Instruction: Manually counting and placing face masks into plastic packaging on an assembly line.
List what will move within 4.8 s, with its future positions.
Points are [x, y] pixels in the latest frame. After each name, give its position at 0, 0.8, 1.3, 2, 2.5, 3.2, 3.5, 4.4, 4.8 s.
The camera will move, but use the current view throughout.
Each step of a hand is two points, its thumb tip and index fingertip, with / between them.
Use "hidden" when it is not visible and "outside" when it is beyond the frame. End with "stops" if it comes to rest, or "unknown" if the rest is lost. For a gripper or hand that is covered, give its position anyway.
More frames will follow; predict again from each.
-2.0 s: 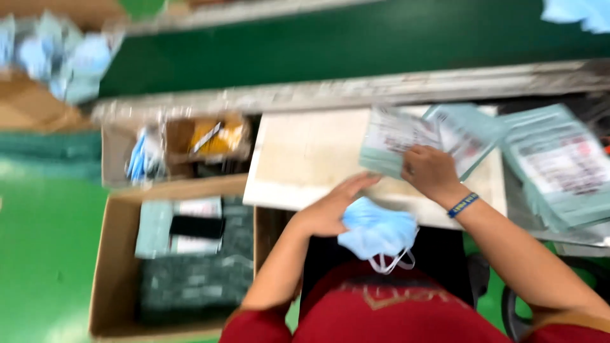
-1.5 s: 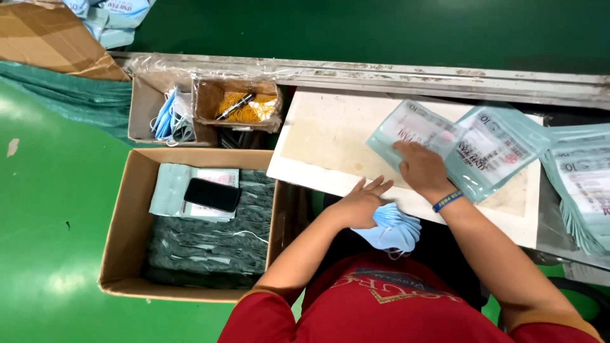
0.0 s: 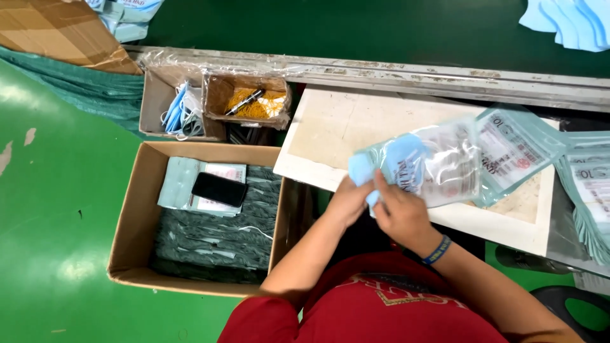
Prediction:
stack of blue face masks: [391, 167] [414, 236] [418, 232] [434, 220] hidden hidden hidden hidden hidden
teal printed plastic pouch: [427, 164] [414, 226] [417, 226] [436, 214] hidden hidden hidden hidden hidden
stack of blue face masks: [569, 22] [569, 22] [569, 22] [569, 22] [569, 22] outside [604, 13] [392, 174] [392, 195]
left hand: [379, 182]/[383, 171] [401, 207]/[399, 179] [407, 221]/[401, 204] [396, 193]/[392, 186] [290, 135]/[292, 135] [552, 30]/[504, 17] [564, 36]/[526, 16] [387, 199]/[380, 157] [382, 198]/[387, 177]
right hand: [379, 199]/[382, 168] [420, 205]/[421, 203] [427, 212]/[427, 201] [488, 182]/[487, 175] [603, 84]/outside [594, 48]/outside [579, 52]/[572, 50] [390, 190]/[393, 159] [399, 207]/[401, 170]

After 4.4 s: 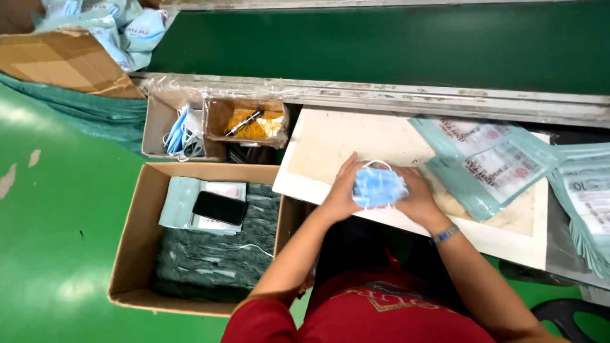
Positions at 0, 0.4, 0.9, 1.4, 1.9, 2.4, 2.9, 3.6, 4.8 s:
stack of blue face masks: [378, 188] [378, 208] [417, 188] [369, 221] [381, 234] [373, 244] [335, 200] [367, 188] [398, 237]
teal printed plastic pouch: [462, 134] [462, 134] [462, 134] [457, 133] [396, 153] [391, 159] [405, 157] [415, 175] [410, 232]
left hand: [381, 210]/[372, 169] [377, 209]/[380, 188] [378, 222]/[378, 166] [351, 223]/[361, 207] [373, 234]/[389, 216] [366, 241]/[376, 225] [353, 198]/[353, 185] [367, 202]/[376, 186] [397, 233]/[395, 210]
right hand: [384, 201]/[386, 170] [393, 218]/[392, 181] [399, 209]/[395, 189] [434, 147]/[440, 141] [392, 189]/[395, 187] [383, 175]/[374, 167] [370, 191]/[368, 172] [378, 217]/[375, 185] [414, 234]/[415, 226]

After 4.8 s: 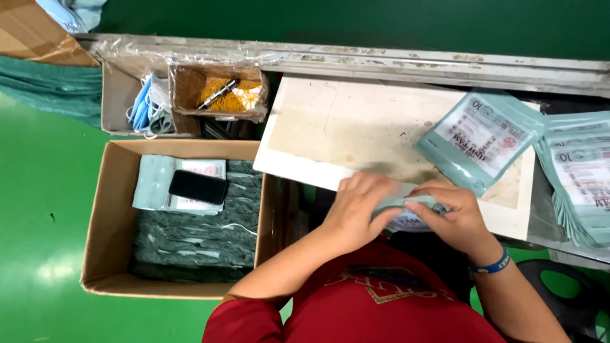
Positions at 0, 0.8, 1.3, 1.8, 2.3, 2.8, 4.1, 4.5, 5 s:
stack of blue face masks: [410, 218] [421, 228] hidden hidden hidden hidden hidden hidden hidden
teal printed plastic pouch: [412, 209] [419, 224] hidden hidden hidden hidden hidden hidden hidden
stack of blue face masks: outside outside outside outside [525, 4] outside [403, 143] [372, 150] [364, 160]
left hand: [394, 208]/[393, 185] [406, 204]/[404, 193] [262, 93]/[260, 92] [351, 170]/[348, 151] [500, 2]/outside [525, 8]/outside [386, 157]/[374, 88] [362, 171]/[361, 127] [356, 169]/[358, 138]
right hand: [409, 208]/[410, 200] [458, 212]/[453, 200] [498, 168]/[497, 151] outside [522, 29]/[554, 20] [512, 37]/[525, 17] [395, 165]/[397, 140] [374, 179]/[392, 117] [376, 183]/[400, 111]

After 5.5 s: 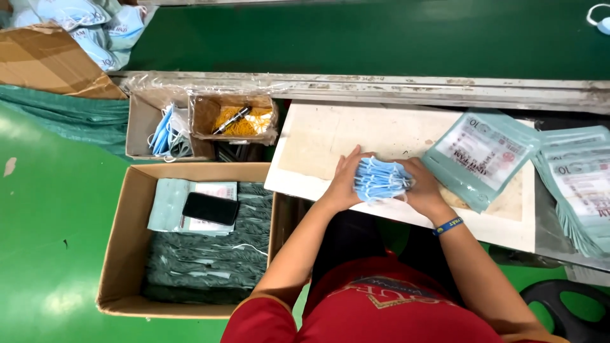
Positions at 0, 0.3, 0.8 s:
left hand: [380, 198]/[371, 156] [386, 196]/[373, 155] [381, 196]/[379, 168]
right hand: [391, 189]/[392, 158] [398, 191]/[403, 161] [405, 190]/[404, 174]

